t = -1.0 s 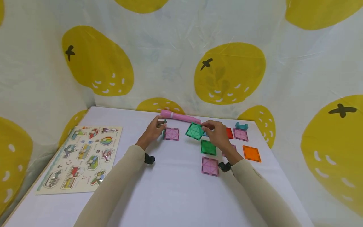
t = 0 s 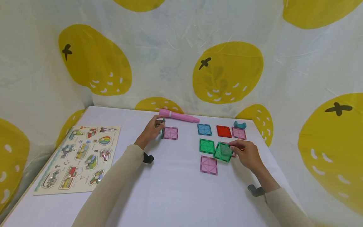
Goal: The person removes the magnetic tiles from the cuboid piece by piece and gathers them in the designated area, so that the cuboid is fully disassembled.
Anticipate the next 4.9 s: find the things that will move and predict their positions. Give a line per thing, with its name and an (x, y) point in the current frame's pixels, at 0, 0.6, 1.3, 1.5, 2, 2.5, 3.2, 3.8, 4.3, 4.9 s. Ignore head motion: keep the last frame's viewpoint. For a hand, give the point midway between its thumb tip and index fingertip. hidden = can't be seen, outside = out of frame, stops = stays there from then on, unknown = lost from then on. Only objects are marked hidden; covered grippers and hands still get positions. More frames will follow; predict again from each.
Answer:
green square magnetic tile: (223, 152) (229, 163) (228, 167) stops
green square magnetic tile: (163, 129) (163, 129) (163, 129) (163, 129) (161, 128) (156, 130) (157, 131) (157, 133) (159, 133) (166, 145)
pink square magnetic tile: (171, 133) (171, 133) (171, 133) (171, 133) (171, 133) (171, 133) (171, 132) (170, 133) (175, 134) (194, 135)
left hand: (168, 120) (168, 120) (167, 120) (167, 120) (165, 120) (155, 124) (160, 130) (160, 133) (161, 135) (169, 146)
right hand: (234, 146) (239, 156) (237, 160) (233, 157) (211, 149) (190, 141) (175, 133) (174, 134) (178, 135) (196, 138)

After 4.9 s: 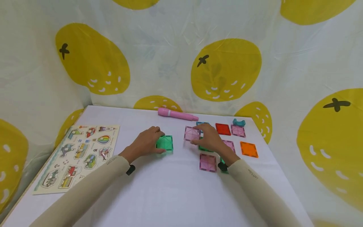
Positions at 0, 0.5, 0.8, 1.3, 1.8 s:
green square magnetic tile: (164, 143) (188, 165) (199, 174) (209, 184) (212, 187)
pink square magnetic tile: (192, 134) (216, 142) (232, 148) (247, 159) (254, 167)
left hand: (168, 144) (192, 166) (204, 175) (213, 185) (215, 188)
right hand: (195, 136) (220, 144) (236, 149) (251, 161) (259, 170)

